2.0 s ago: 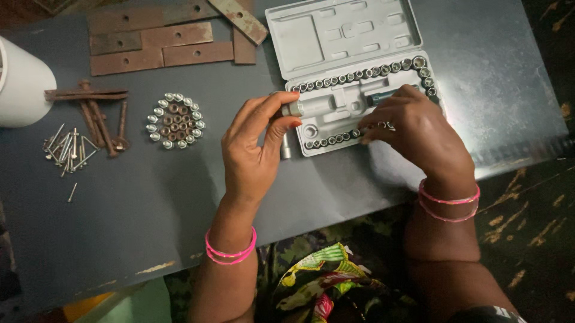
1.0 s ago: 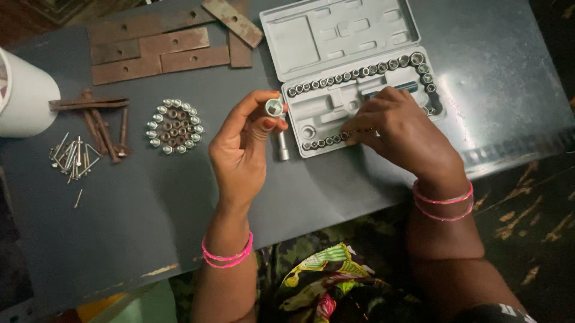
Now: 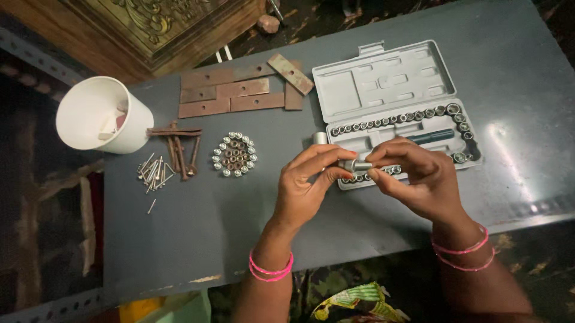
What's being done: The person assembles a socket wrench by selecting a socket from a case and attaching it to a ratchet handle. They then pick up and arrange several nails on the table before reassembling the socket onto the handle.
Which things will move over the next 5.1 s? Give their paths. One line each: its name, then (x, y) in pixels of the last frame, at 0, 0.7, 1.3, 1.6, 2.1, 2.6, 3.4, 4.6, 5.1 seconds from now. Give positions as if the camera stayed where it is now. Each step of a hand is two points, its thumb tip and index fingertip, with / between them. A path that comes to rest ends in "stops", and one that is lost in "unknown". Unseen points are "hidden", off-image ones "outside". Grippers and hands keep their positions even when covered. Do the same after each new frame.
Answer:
wide silver socket adapter: (349, 164) (344, 163) (345, 165) (341, 163) (339, 168) (340, 168) (339, 167) (338, 162) (316, 151)
small chrome socket: (363, 166) (356, 164) (355, 165) (351, 168) hidden hidden hidden (348, 168) (346, 163)
left hand: (343, 168)/(353, 153) (340, 164)/(347, 152) (337, 164)/(346, 154) (337, 167)/(335, 143) (346, 175)/(330, 129) (346, 184)/(322, 126) (342, 170)/(329, 126) (337, 172)/(340, 141) (312, 158)/(317, 136)
right hand: (372, 175)/(373, 158) (359, 171)/(363, 158) (354, 172)/(355, 157) (353, 171)/(351, 158) (353, 171)/(346, 163) (352, 172)/(346, 165) (351, 173)/(345, 166) (352, 169)/(346, 161) (354, 169)/(351, 158)

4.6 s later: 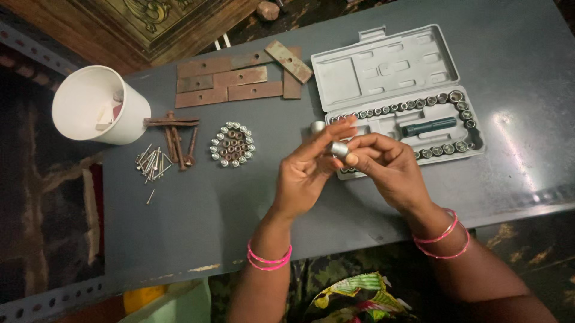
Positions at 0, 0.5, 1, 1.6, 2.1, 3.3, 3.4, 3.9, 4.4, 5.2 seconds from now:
wide silver socket adapter: (339, 150) (316, 139) (329, 140) (336, 144) (338, 149) (340, 153) (336, 148) (300, 138) (298, 137) (350, 162)
small chrome socket: (349, 155) (347, 150) (356, 141) (351, 143) (357, 149) (358, 155) (393, 141) (406, 151) (390, 162) hidden
left hand: (337, 160)/(340, 128) (312, 145)/(317, 123) (337, 146)/(331, 125) (342, 150)/(337, 118) (348, 156)/(333, 119) (344, 158)/(331, 114) (333, 149)/(326, 115) (283, 133)/(307, 132) (282, 134)/(304, 130) (345, 158)/(344, 122)
right hand: (353, 157)/(348, 149) (355, 157)/(353, 146) (363, 150)/(364, 132) (353, 152)/(360, 134) (364, 155)/(369, 141) (362, 166)/(365, 150) (394, 146)/(397, 133) (410, 154)/(403, 142) (391, 166)/(385, 157) (352, 181)/(350, 143)

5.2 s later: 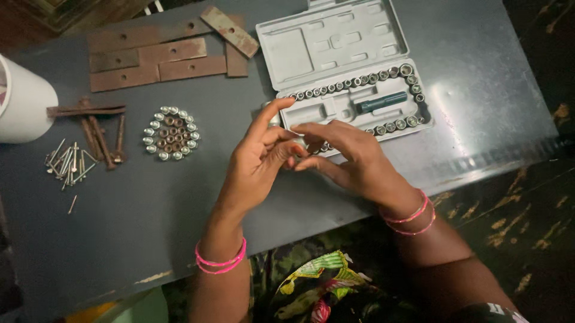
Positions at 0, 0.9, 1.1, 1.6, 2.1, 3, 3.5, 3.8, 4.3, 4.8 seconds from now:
wide silver socket adapter: (299, 146) (433, 82) (441, 96) (415, 106) (397, 114) (459, 58) (407, 69) (466, 55) (444, 105) (430, 107)
left hand: (293, 144)/(290, 102) (272, 120)/(273, 101) (269, 116)/(269, 101) (274, 118)/(274, 105) (270, 119)/(273, 107) (272, 120)/(275, 106) (269, 119)/(273, 107) (267, 118)/(270, 107) (273, 115)/(273, 106) (272, 118)/(274, 106)
right hand: (303, 168)/(299, 127) (423, 91)/(442, 74) (438, 98)/(447, 89) (444, 107)/(448, 97) (398, 116)/(401, 103) (464, 55)/(463, 50) (409, 73)/(409, 59) (468, 48)/(469, 38) (443, 111)/(452, 93) (429, 113)/(431, 96)

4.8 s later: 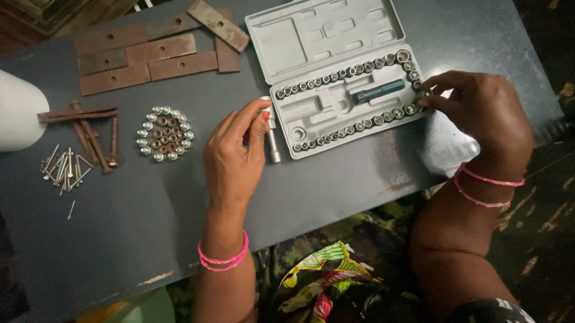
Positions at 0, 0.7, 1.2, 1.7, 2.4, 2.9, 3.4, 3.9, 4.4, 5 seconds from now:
wide silver socket adapter: (426, 94) (426, 93) (423, 95) (433, 93) (425, 97) (429, 91) (421, 101) (421, 100) (421, 104) (412, 104)
right hand: (424, 101)/(426, 83) (432, 98)/(439, 84) (426, 99)/(430, 81) (436, 99)/(443, 80) (427, 101)/(431, 84) (430, 97)/(437, 83) (427, 100)/(428, 90) (426, 98)/(429, 83) (428, 101)/(444, 77) (444, 94)/(449, 72)

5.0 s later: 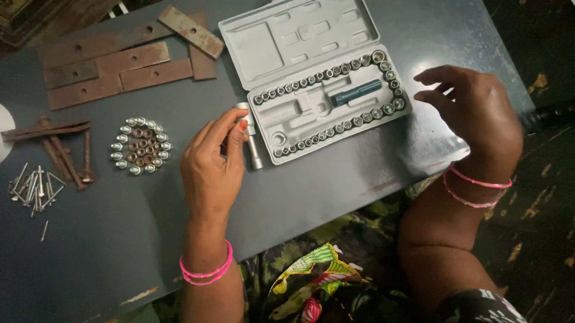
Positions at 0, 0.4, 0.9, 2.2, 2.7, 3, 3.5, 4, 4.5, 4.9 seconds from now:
bunch of silver nails: (35, 189) (35, 189) (35, 189) (11, 186) (6, 178) outside (1, 193) (16, 192) (45, 210) (68, 224)
left hand: (242, 123)/(242, 112) (244, 124)/(243, 110) (244, 132)/(240, 116) (14, 181)/outside (21, 176)/outside (10, 180)/outside (25, 183)/outside (47, 181)/outside (33, 187)/(5, 168) (45, 206)/(31, 192)
right hand: (419, 93)/(422, 71) (402, 106)/(404, 98) (346, 107)/(348, 99) (154, 179)/(136, 175) (157, 185)/(142, 184) (153, 185)/(141, 182) (152, 182)/(140, 180) (151, 190)/(114, 172) (150, 180)/(116, 153) (155, 180)/(119, 159)

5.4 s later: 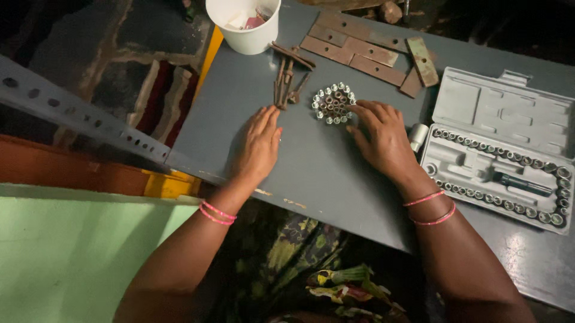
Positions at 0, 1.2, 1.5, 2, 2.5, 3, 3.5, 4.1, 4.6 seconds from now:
bunch of silver nails: (276, 140) (324, 160) (331, 156) stops
left hand: (279, 130)/(274, 111) (329, 179)/(315, 134) (336, 170)/(325, 130) (284, 154)/(279, 125) (216, 106)/(193, 83) (299, 124)/(287, 98) (324, 187)/(317, 150) (319, 159)/(319, 141) (317, 155)/(316, 145)
right hand: (349, 130)/(348, 104) (348, 173)/(348, 145) (350, 166)/(346, 148) (343, 158)/(345, 147) (345, 155)/(345, 147) (349, 172)/(349, 146) (357, 155)/(357, 138) (351, 155)/(348, 146) (349, 144)/(348, 140)

